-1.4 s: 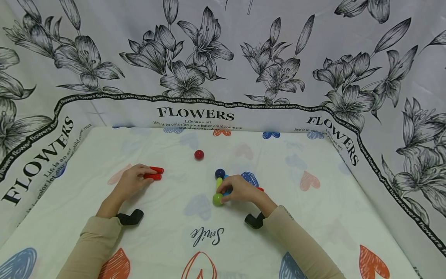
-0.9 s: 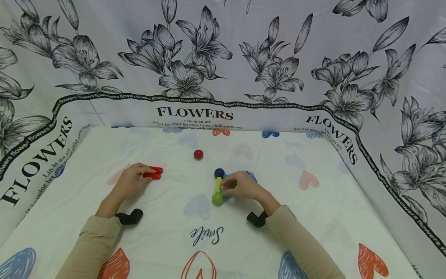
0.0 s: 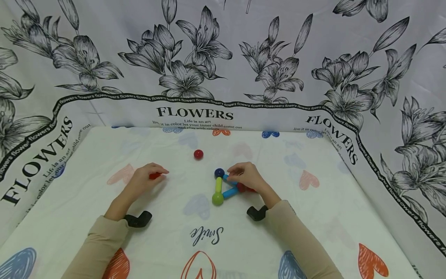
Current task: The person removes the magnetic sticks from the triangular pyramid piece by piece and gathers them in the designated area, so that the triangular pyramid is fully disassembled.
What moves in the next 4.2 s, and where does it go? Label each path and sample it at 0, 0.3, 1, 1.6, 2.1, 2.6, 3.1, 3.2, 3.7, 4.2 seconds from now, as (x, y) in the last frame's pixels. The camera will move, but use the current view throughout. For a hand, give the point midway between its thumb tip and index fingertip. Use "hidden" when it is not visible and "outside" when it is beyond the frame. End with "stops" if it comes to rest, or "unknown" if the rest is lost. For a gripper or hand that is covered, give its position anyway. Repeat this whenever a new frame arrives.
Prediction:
left hand: (160, 176) (168, 179) (186, 184) (197, 181) (205, 175) (211, 176) stops

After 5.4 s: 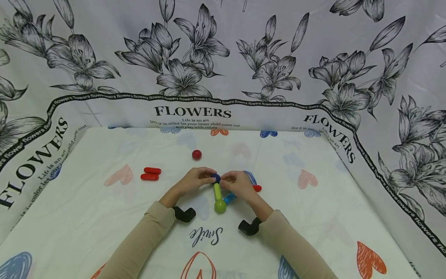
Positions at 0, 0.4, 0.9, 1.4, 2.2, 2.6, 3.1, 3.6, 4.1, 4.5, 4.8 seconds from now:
dark blue magnetic ball: (215, 178) (216, 178) (216, 177) (214, 177) (208, 171) (203, 169) (197, 165) (191, 160) (186, 157) stops
left hand: (211, 177) (211, 176) (211, 176) (209, 174) (203, 170) (198, 167) (191, 163) (184, 157) (179, 155) (177, 151) (178, 151)
right hand: (215, 182) (213, 185) (213, 186) (212, 187) (210, 190) stops

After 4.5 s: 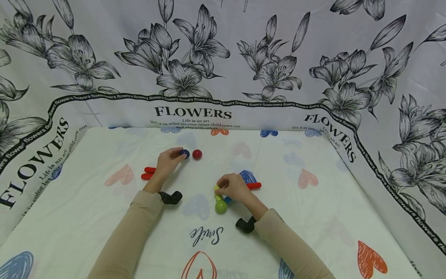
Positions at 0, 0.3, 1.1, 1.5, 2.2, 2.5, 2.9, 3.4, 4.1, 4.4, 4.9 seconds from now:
lime green magnetic stick: (218, 194) (218, 194) (218, 194) (218, 194) (218, 194) (218, 194) (218, 194) (218, 194) (210, 197) stops
left hand: (178, 151) (179, 151) (179, 151) (177, 151) (187, 164) (199, 178) (209, 193) (215, 196) (208, 201) stops
right hand: (210, 191) (210, 191) (211, 191) (212, 193) (212, 203) (213, 208) stops

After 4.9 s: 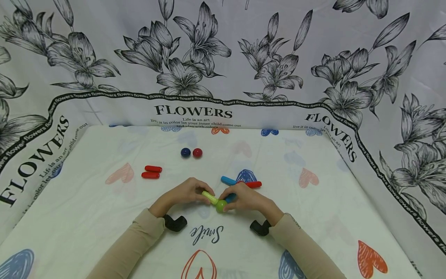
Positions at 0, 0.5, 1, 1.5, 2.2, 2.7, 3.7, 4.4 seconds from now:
lime green magnetic stick: (209, 197) (197, 193) (187, 188) (178, 186) (166, 184) (159, 183) (146, 182) (149, 181)
green magnetic ball: (222, 206) (221, 206) (218, 203) (216, 199) stops
left hand: (207, 201) (195, 196) (185, 191) (176, 189) (163, 188) (155, 186) (142, 185) (143, 183)
right hand: (215, 208) (215, 208) (211, 204) (209, 198) (215, 193) (229, 186) (234, 188) (234, 188)

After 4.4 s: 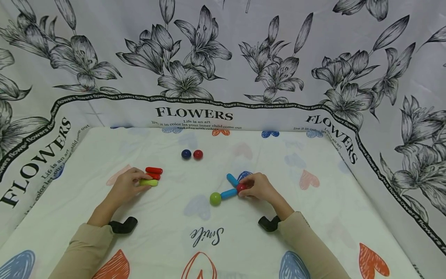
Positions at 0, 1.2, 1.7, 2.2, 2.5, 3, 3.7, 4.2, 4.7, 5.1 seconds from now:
green magnetic ball: (215, 199) (213, 199) (213, 199) (214, 199) (214, 198) (214, 198) (209, 198) (202, 189) (196, 179) (190, 170)
blue and red magnetic stick assembly: (239, 188) (237, 188) (236, 189) (232, 189) stops
left hand: (144, 185) (170, 192) (192, 198) (208, 200) (210, 200) (211, 200) (206, 200) (199, 191) (192, 180) (186, 171)
right hand: (235, 190) (226, 196) (224, 196) (218, 198) stops

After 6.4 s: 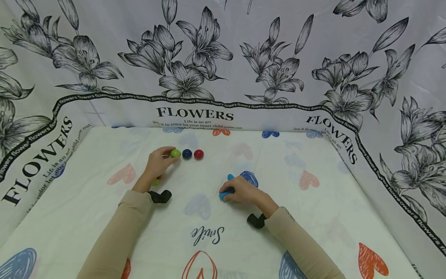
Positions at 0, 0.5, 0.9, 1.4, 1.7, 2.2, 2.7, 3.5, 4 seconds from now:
left hand: (171, 153) (170, 152) (170, 152) (169, 152) (168, 151) (166, 152) (170, 160) (181, 175) (189, 182)
right hand: (216, 198) (215, 198) (215, 199) (216, 196) (221, 190) (231, 185) (233, 190) (233, 192) (228, 195)

